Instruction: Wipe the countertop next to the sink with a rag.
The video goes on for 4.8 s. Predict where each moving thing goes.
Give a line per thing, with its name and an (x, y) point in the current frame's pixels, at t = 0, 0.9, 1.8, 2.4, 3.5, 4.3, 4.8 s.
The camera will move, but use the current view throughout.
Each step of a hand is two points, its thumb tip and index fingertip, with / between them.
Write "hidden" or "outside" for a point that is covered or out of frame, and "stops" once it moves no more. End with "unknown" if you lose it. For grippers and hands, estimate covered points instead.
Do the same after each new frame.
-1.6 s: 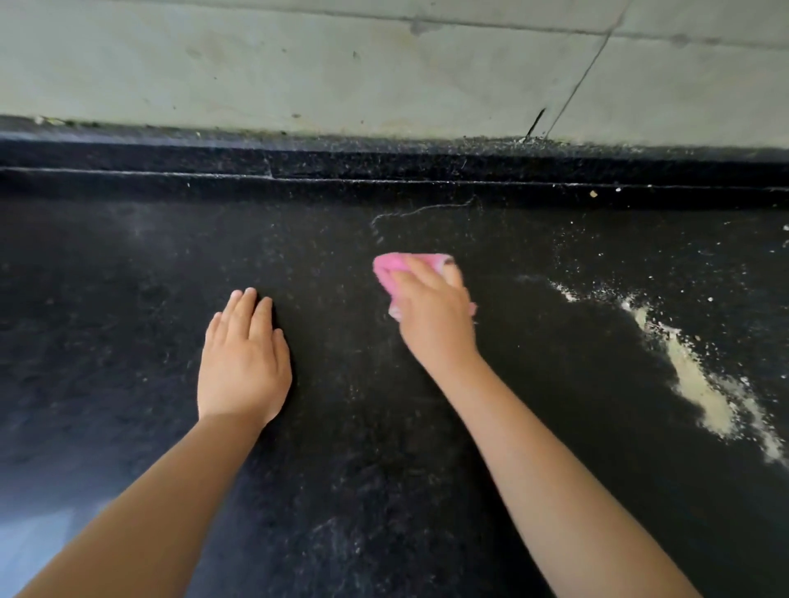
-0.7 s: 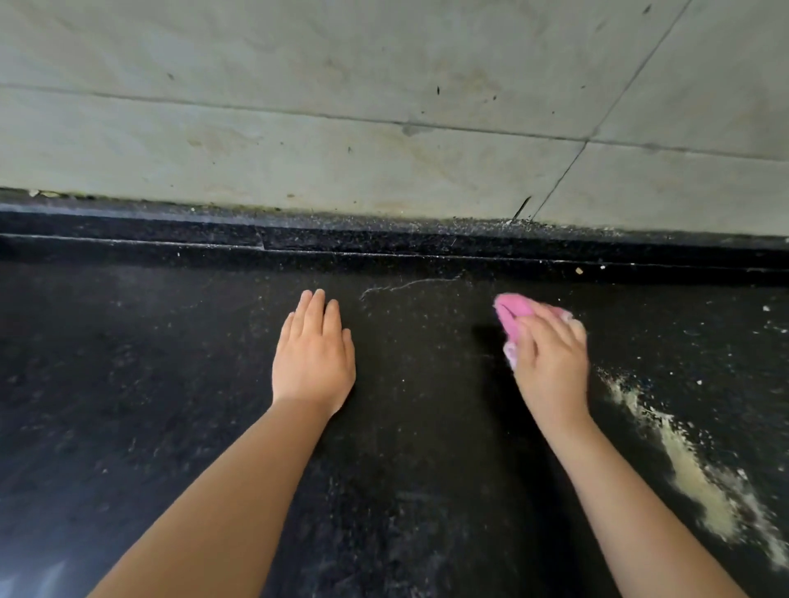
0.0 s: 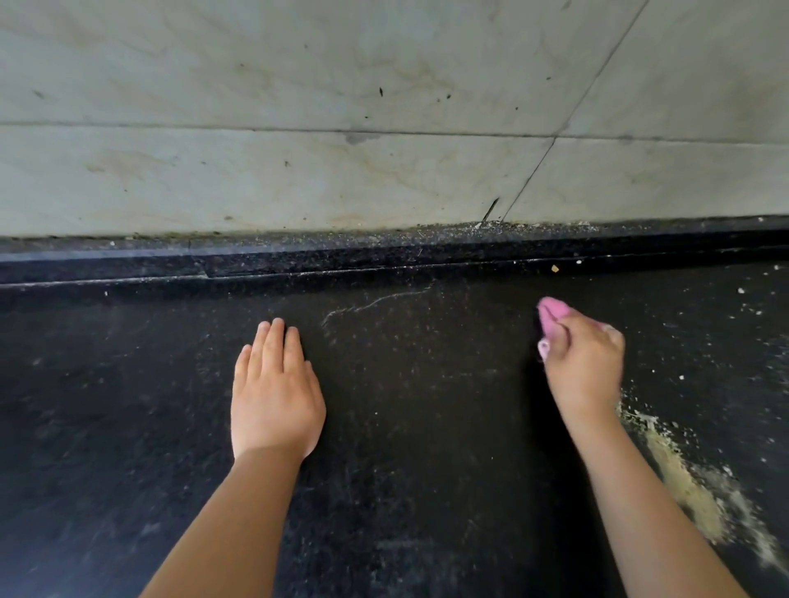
pink rag: (561, 324) (525, 337) (599, 309) (584, 316) (580, 320) (593, 281) (656, 302)
left hand: (301, 353)/(283, 314) (313, 358)/(296, 310) (477, 314)/(442, 283) (475, 310)/(443, 277) (482, 317)/(439, 285) (470, 317)/(441, 281) (474, 324)/(436, 294)
right hand: (558, 319)/(548, 315) (517, 346)/(508, 355) (597, 291)/(577, 306) (579, 295)/(558, 313) (569, 301)/(561, 330) (605, 273)/(578, 264) (646, 288)/(614, 291)

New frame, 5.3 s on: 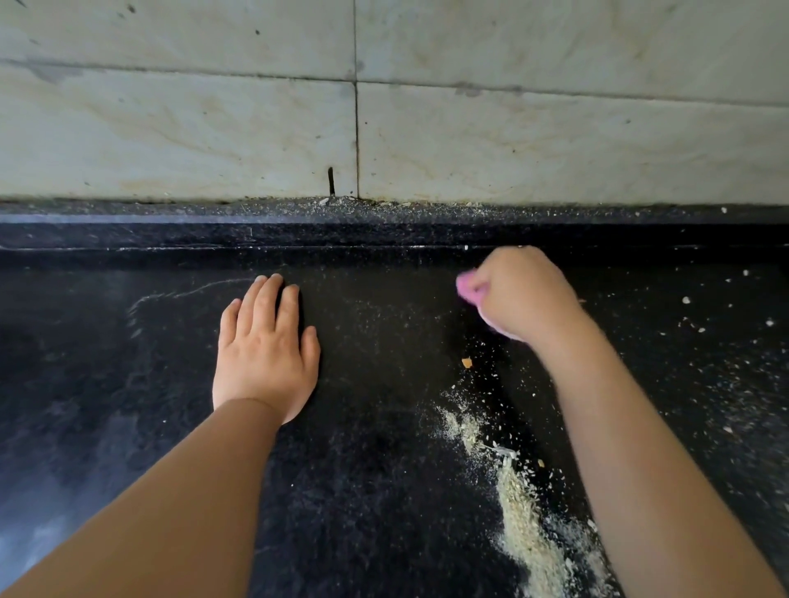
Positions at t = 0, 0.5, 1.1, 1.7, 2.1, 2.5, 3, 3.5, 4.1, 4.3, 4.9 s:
pink rag: (481, 296) (483, 263) (474, 266) (467, 351) (530, 268) (571, 329) (497, 363) (522, 370) (485, 359) (574, 370) (565, 422)
pile of pale yellow crumbs: (519, 508) (519, 508) (519, 508) (519, 508) (519, 508) (519, 508) (519, 508) (525, 531) (519, 517) (536, 531) (556, 543)
left hand: (310, 325)/(285, 285) (310, 324)/(285, 283) (309, 323)/(286, 282) (308, 318)/(286, 271) (310, 318)/(288, 273) (309, 319)/(287, 274) (310, 319)/(289, 276) (301, 330)/(293, 304) (372, 449)/(358, 379) (380, 467)/(362, 387) (381, 470)/(363, 390)
right hand: (483, 289)/(482, 310) (479, 265)/(471, 249) (484, 273)/(467, 247) (469, 349)/(448, 360) (551, 266)/(525, 250) (563, 305)/(524, 302) (509, 367)/(487, 339) (516, 393)/(516, 341) (496, 389)/(471, 346) (580, 395)/(571, 356) (575, 451)/(552, 397)

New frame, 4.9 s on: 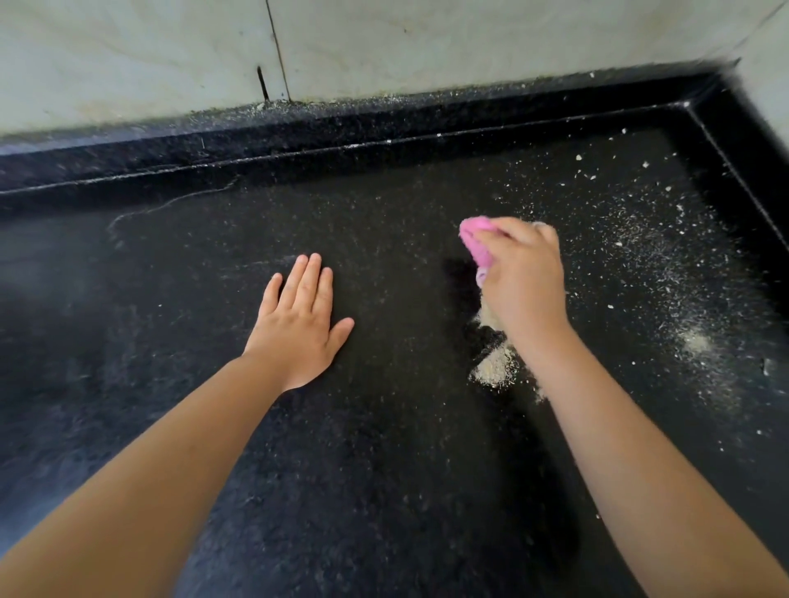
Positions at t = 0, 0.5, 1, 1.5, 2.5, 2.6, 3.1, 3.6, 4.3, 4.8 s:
pink rag: (483, 243) (517, 287) (514, 361) (425, 480) (541, 364) (502, 421) (608, 393) (588, 471) (680, 418) (687, 462)
pile of pale yellow crumbs: (497, 345) (515, 253) (551, 289) stops
left hand: (349, 313)/(324, 258) (346, 312)/(320, 258) (421, 382)/(381, 324) (344, 405)/(323, 352) (313, 483)/(288, 438) (309, 476)/(287, 428) (310, 476)/(289, 423) (474, 473)/(446, 428) (535, 401)/(500, 351) (545, 395)/(506, 351)
right hand: (494, 263)/(470, 226) (528, 310)/(505, 277) (531, 390)/(497, 352) (421, 518)/(381, 480) (553, 390)/(520, 348) (519, 453)/(474, 402) (625, 415)/(588, 371) (591, 491)/(558, 475) (682, 434)/(652, 417) (700, 479)/(666, 468)

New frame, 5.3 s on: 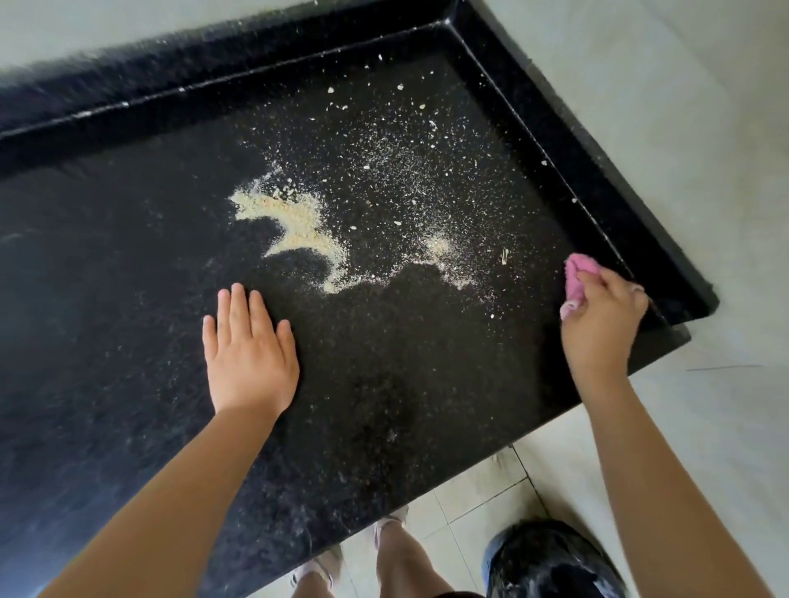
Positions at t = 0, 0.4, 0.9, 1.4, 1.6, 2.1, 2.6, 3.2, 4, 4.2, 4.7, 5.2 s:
pink rag: (583, 282) (443, 276) (474, 262) (531, 342) (442, 358) (453, 362) (392, 411) (582, 290) (518, 215) (496, 194) (525, 198) (584, 220)
left hand: (277, 318)/(245, 285) (274, 322)/(247, 290) (291, 317)/(261, 288) (290, 317)/(262, 290) (288, 317)/(260, 289) (290, 312)/(259, 285) (286, 313)/(259, 284) (296, 316)/(259, 281) (343, 224)/(337, 234) (321, 195)/(321, 186) (342, 166)/(337, 151) (363, 190)/(356, 205)
right hand: (583, 295)/(581, 278) (428, 311)/(444, 265) (464, 269)/(471, 242) (518, 369)/(533, 328) (411, 387)/(426, 330) (456, 376)/(431, 349) (400, 424)/(371, 432) (591, 287)/(579, 263) (515, 229)/(505, 201) (493, 207)/(474, 183) (526, 203)/(508, 185) (566, 236)/(584, 207)

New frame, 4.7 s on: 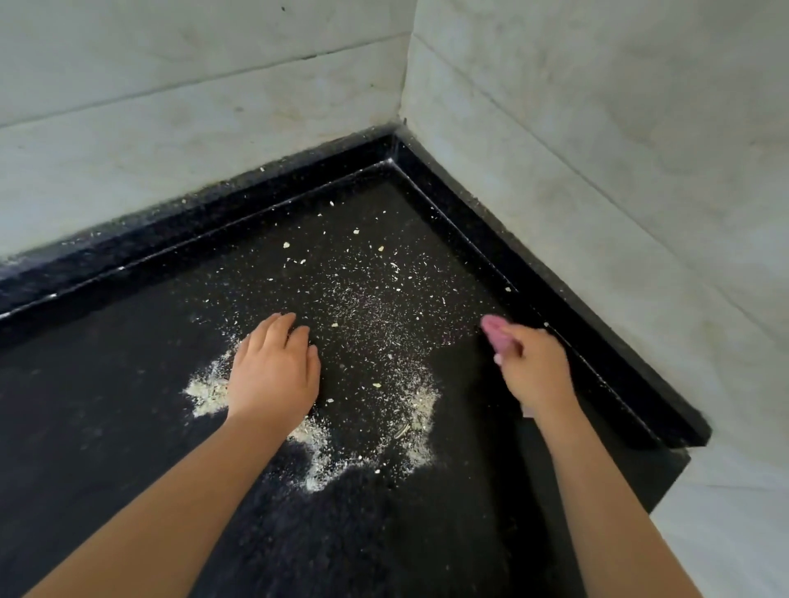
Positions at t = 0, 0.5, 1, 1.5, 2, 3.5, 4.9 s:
pink rag: (501, 335) (561, 348) (533, 335) (456, 325) (494, 285) (439, 241) (398, 233)
left hand: (309, 338)/(301, 315) (336, 363)/(328, 368) (339, 355)/(333, 360) (333, 373)/(325, 379) (224, 320)/(192, 293) (165, 319)/(147, 287) (165, 315)/(146, 280)
right hand: (503, 342)/(480, 322) (547, 367)/(556, 332) (534, 344)/(526, 323) (459, 331)/(450, 308) (487, 302)/(484, 279) (427, 249)/(430, 236) (394, 216)/(378, 206)

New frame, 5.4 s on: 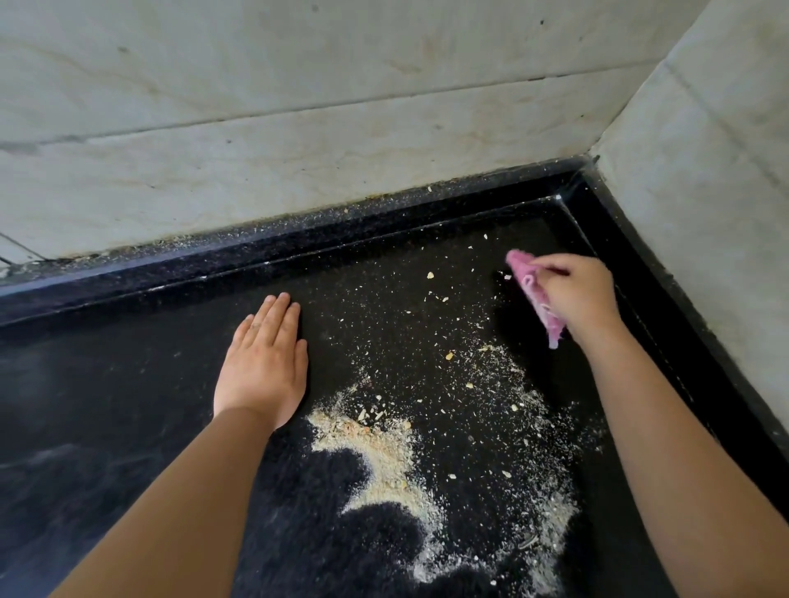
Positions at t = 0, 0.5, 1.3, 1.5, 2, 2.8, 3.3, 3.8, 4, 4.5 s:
pink rag: (536, 293) (526, 314) (497, 248) (477, 303) (451, 281) (407, 253) (392, 294) (373, 299) (364, 255) (331, 265)
left hand: (302, 328)/(291, 283) (301, 321)/(290, 281) (299, 335)/(291, 287) (302, 333)/(293, 292) (301, 333)/(292, 290) (297, 333)/(292, 285) (294, 333)/(290, 282) (301, 319)/(288, 278) (300, 320)/(286, 276) (295, 331)/(291, 304)
right hand: (536, 267)/(522, 259) (521, 296)/(499, 286) (501, 230)/(479, 226) (467, 290)/(445, 287) (448, 268)/(423, 261) (411, 247)/(407, 256) (390, 277)/(379, 293) (372, 284)/(369, 301) (365, 252)/(361, 263) (336, 251)/(332, 263)

